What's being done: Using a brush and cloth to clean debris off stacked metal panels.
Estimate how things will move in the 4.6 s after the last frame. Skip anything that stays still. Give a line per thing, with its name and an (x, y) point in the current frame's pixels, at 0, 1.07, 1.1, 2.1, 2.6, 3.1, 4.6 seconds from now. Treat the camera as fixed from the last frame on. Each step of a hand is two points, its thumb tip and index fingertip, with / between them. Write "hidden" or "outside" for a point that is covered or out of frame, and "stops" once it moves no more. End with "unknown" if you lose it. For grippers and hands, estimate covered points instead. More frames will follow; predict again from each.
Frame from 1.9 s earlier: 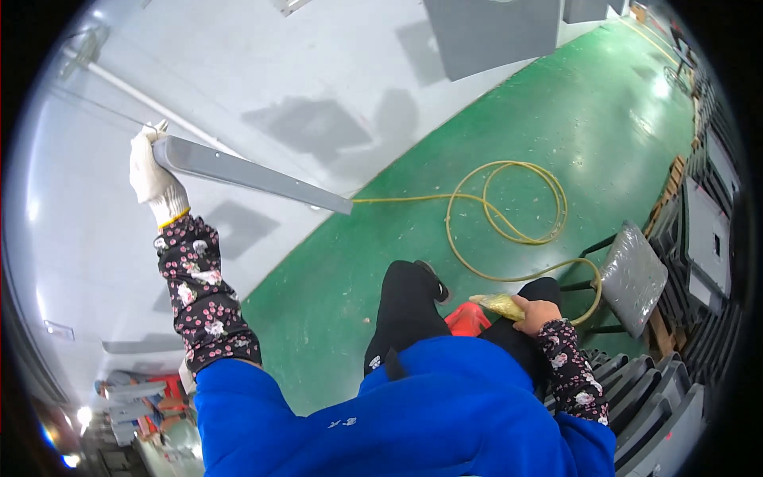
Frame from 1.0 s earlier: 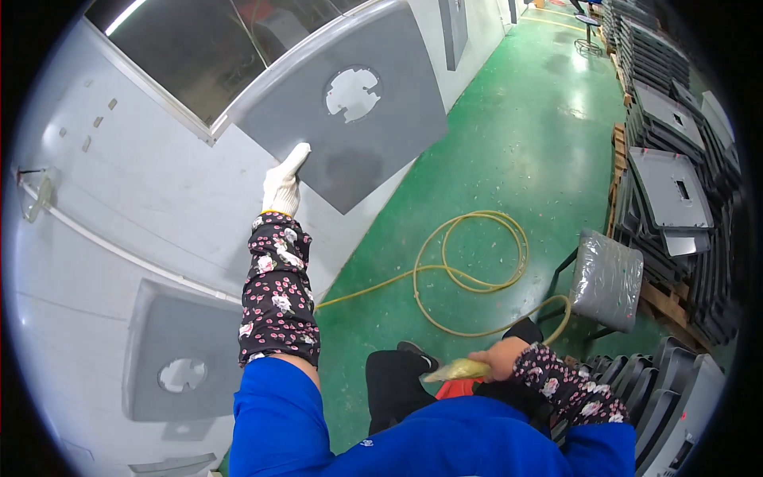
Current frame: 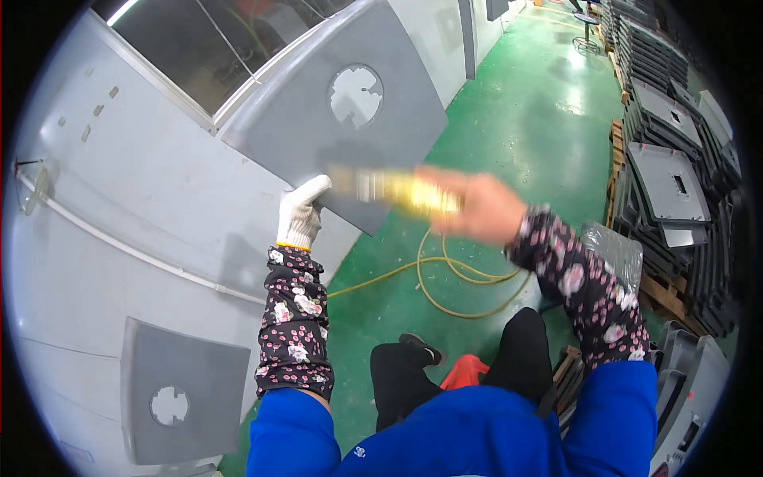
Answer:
brush wrapped in yellow tape on an air hose: (396, 191) (495, 351) (494, 349) (448, 301) (407, 236) (339, 240) (485, 331)
gray metal panel with round cutout: (340, 119) (314, 146) (310, 146) (317, 224) (275, 257) (272, 270) (209, 325)
left hand: (322, 184)/(322, 183) (277, 211)/(271, 210) (270, 209)/(263, 211) (219, 161)/(232, 159) (199, 218)/(202, 203) (169, 250)/(183, 243) (391, 307)/(384, 288)
right hand: (432, 222)/(414, 166) (516, 363)/(506, 344) (516, 363)/(506, 343) (498, 315)/(469, 276) (442, 260)/(424, 224) (387, 271)/(360, 224) (499, 350)/(497, 325)

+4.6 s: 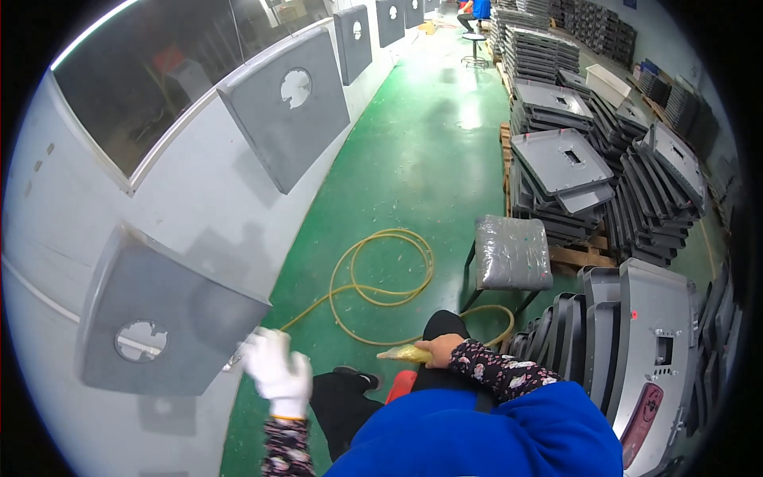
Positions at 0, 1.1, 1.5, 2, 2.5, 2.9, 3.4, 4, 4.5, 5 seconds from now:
brush wrapped in yellow tape on an air hose: (405, 354) (406, 353) (405, 352) (400, 355) (301, 300) (278, 240) (274, 143) (278, 241) (400, 350) (408, 352)
gray metal panel with round cutout: (290, 105) (290, 105) (290, 105) (235, 154) (218, 175) (205, 187) (205, 180) (210, 173) (214, 200) (212, 211)
left hand: (297, 357)/(284, 339) (359, 394)/(358, 392) (294, 334)/(285, 324) (217, 182)/(207, 185) (212, 205)/(221, 201) (203, 223)/(211, 218) (205, 224)/(209, 217) (199, 233)/(201, 224) (177, 233)/(182, 227) (136, 217)/(108, 216)
right hand: (427, 367)/(416, 345) (427, 365)/(418, 344) (427, 364)/(417, 342) (424, 352)/(412, 341) (339, 292)/(308, 261) (310, 259)/(288, 221) (290, 183)/(292, 146) (314, 250)/(290, 219) (426, 349)/(409, 340) (434, 353)/(418, 342)

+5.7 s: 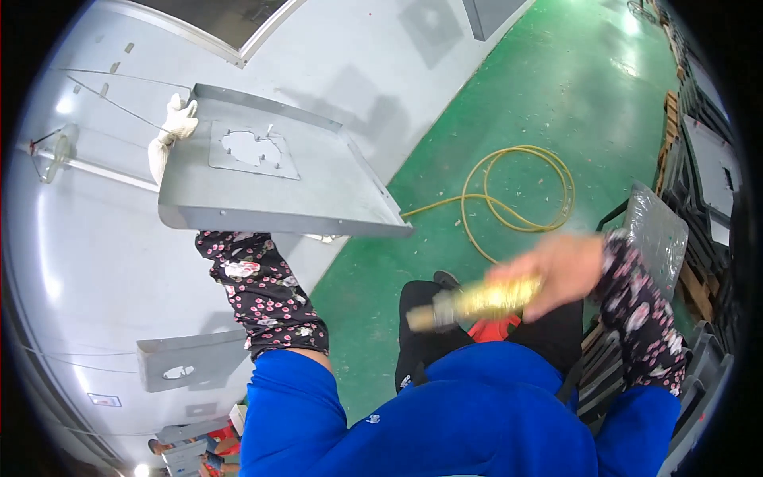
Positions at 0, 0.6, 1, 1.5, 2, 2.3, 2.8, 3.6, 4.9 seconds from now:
brush wrapped in yellow tape on an air hose: (475, 303) (388, 185) (500, 274) (539, 293) (538, 294) (537, 294) (534, 293) (507, 265) (486, 107)
gray metal panel with round cutout: (274, 169) (274, 199) (282, 194) (326, 135) (233, 211) stops
gray metal panel with round cutout: (491, 14) (491, 14) (491, 14) (491, 14) (491, 14) (491, 14) (491, 14) outside outside
left hand: (179, 125)/(182, 114) (188, 146)/(195, 139) (198, 144)/(204, 133) (182, 91)/(201, 78) (334, 169)/(310, 133) (434, 254)/(424, 219) (446, 129)/(407, 100) (398, 40)/(395, 39) (422, 53)/(419, 52)
right hand: (526, 320)/(489, 277) (477, 243)/(426, 160) (535, 300)/(515, 260) (554, 318)/(553, 289) (553, 318)/(552, 288) unknown

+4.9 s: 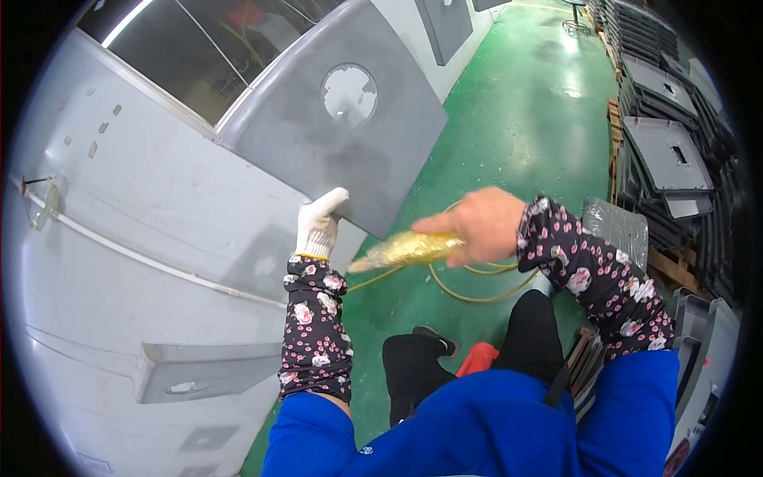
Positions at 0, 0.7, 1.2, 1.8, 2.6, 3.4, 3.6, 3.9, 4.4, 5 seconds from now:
brush wrapped in yellow tape on an air hose: (405, 250) (501, 344) (500, 344) (482, 313) (448, 233) (489, 330) (491, 346) (406, 214) (430, 265) (514, 309)
gray metal panel with round cutout: (340, 119) (333, 131) (362, 142) (350, 159) (290, 226) (291, 235) (287, 237) (298, 239) (256, 273) (275, 253)
left hand: (342, 189)/(339, 186) (300, 206)/(302, 197) (294, 81)/(266, 73) (236, 105)/(247, 107) (176, 193)/(204, 187) (189, 190)/(194, 175) (178, 201)/(181, 183) (189, 216)/(195, 216) (180, 231)/(178, 212) (172, 210)/(181, 197)
right hand: (455, 246)/(426, 205) (523, 355)/(509, 336) (524, 355)/(512, 337) (520, 316)/(495, 292) (484, 274)/(457, 235) (514, 344)/(499, 321) (521, 351)/(495, 331) (448, 244)/(420, 215) (470, 279)/(443, 258) (532, 325)/(527, 301)

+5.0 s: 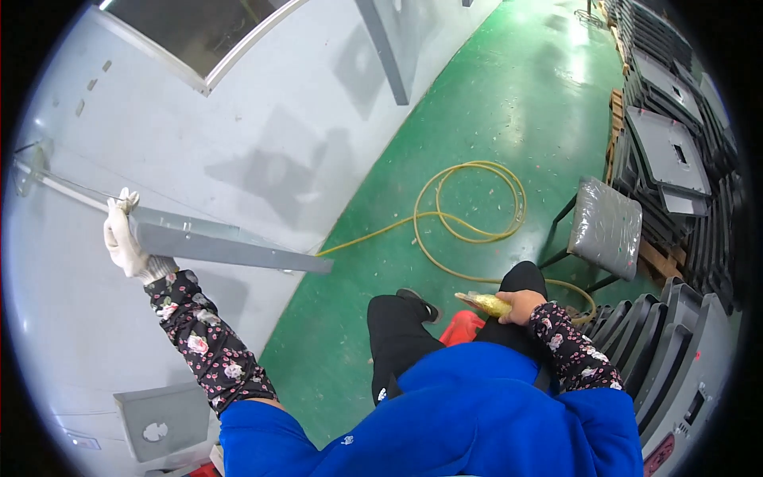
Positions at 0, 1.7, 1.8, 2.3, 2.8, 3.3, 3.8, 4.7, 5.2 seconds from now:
brush wrapped in yellow tape on an air hose: (484, 304) (382, 209) (379, 76) (384, 58) (390, 196) (450, 270) (478, 306) (446, 134) (360, 128)
gray metal panel with round cutout: (221, 242) (190, 359) stops
gray metal panel with round cutout: (384, 48) (310, 69) (313, 70) (318, 77) (308, 67) (313, 69) (326, 80) (307, 136) (287, 165)
left hand: (123, 206)/(132, 192) (303, 126)/(307, 127) (309, 130)/(311, 131) (317, 137)/(319, 139) (304, 142)/(305, 142) (302, 141)/(302, 140) (252, 91)/(218, 86) (237, 100)/(249, 97) (211, 139)/(220, 136)
right hand: (503, 323)/(499, 296) (424, 182)/(406, 142) (403, 111)/(401, 65) (414, 91)/(404, 43) (432, 207)/(406, 171) (476, 285)/(462, 265) (499, 320)/(489, 298) (480, 156)/(463, 124) (415, 177)/(385, 125)

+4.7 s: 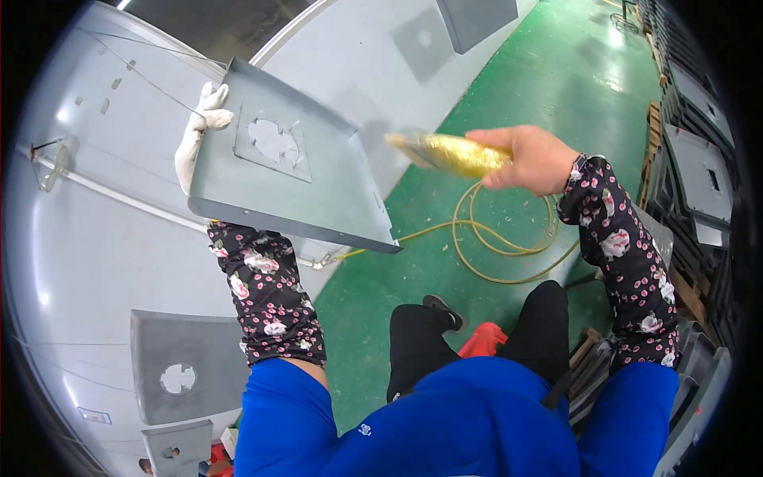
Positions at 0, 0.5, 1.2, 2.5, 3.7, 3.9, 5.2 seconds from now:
brush wrapped in yellow tape on an air hose: (451, 154) (341, 151) (496, 322) (517, 291) (506, 300) (504, 293) (448, 61)
gray metal panel with round cutout: (286, 161) (267, 193) (268, 209) (214, 260) (272, 221) (278, 217) (225, 252)
gray metal panel with round cutout: (479, 21) (479, 21) (479, 21) (479, 21) hidden hidden (375, 48)
left hand: (218, 122)/(230, 118) (196, 162)/(205, 159) (183, 173)/(198, 161) (198, 176)/(190, 169) unknown
right hand: (489, 179)/(470, 141) (402, 209)/(373, 146) (510, 340)/(508, 316) (533, 311)/(531, 281) (520, 319)/(518, 291) (518, 314)/(515, 287) (476, 99)/(475, 64)

